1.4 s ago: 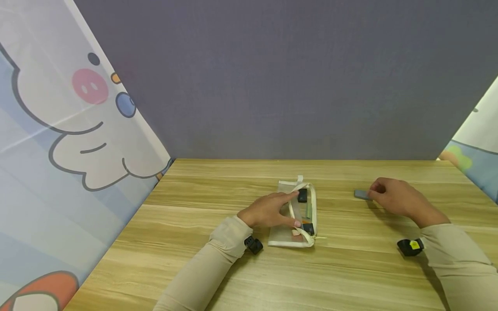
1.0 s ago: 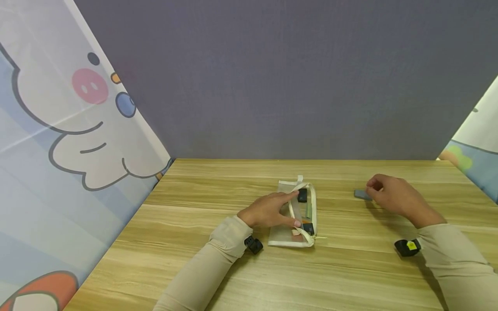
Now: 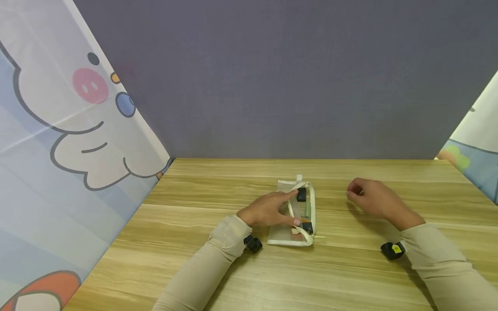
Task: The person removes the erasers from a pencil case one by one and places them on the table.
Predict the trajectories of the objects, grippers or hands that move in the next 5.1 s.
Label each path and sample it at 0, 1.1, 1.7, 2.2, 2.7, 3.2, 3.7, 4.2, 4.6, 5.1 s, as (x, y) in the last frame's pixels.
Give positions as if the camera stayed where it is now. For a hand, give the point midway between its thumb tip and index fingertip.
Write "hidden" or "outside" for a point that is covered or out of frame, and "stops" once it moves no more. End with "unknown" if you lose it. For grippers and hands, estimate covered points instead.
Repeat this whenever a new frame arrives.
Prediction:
right hand: (351, 196) (326, 207) (316, 212) (310, 212) (307, 216) (307, 217) (307, 219) (307, 216) (309, 212) (315, 210)

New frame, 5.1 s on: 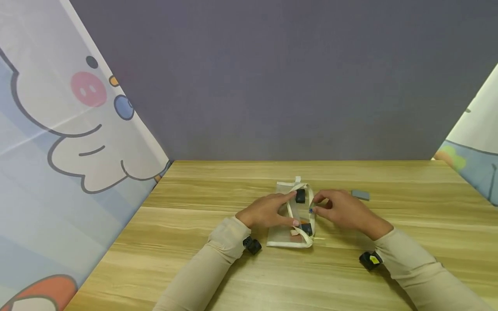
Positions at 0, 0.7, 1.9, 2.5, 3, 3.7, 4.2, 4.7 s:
green and blue eraser: (313, 208) (319, 203) (334, 194) (339, 195) (350, 199) (361, 203) (366, 205) (368, 207)
right hand: (314, 211) (322, 204) (337, 195) (343, 196) (354, 198) (364, 202) (370, 205) (374, 208)

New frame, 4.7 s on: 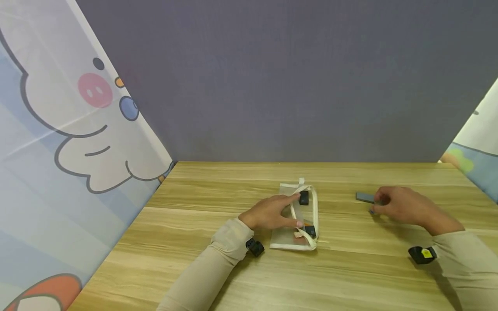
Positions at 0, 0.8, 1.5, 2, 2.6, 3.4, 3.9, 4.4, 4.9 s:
right hand: (378, 210) (379, 215) (382, 217) (381, 216) (381, 210) (365, 199) (350, 205) (344, 209) (337, 211)

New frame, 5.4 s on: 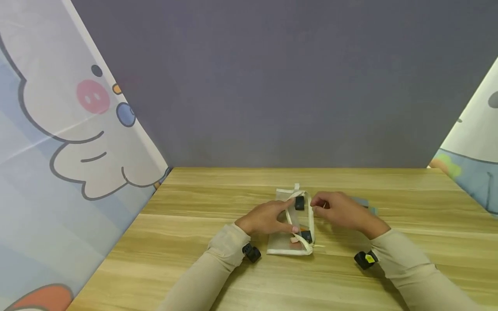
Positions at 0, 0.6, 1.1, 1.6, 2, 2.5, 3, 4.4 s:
right hand: (314, 211) (304, 216) (300, 217) (298, 221) (297, 221) (299, 220) (299, 226) (306, 234)

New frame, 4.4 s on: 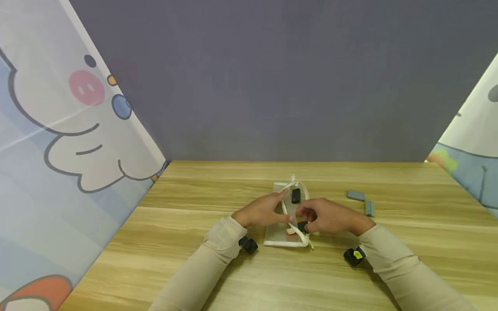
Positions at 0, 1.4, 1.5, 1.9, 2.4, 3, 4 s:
black eraser: (303, 227) (304, 219) (304, 218) (304, 217) (304, 217) (305, 216) (307, 214)
right hand: (302, 227) (307, 219) (307, 218) (306, 218) (302, 223) stops

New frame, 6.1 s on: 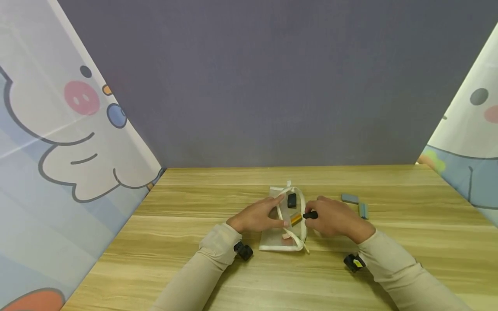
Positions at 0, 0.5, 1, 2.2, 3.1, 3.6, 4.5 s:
black eraser: (310, 215) (315, 208) (326, 208) (354, 197) (371, 193) (376, 195) (383, 196)
right hand: (307, 223) (310, 215) (322, 214) (350, 205) (369, 200) (376, 202) (384, 202)

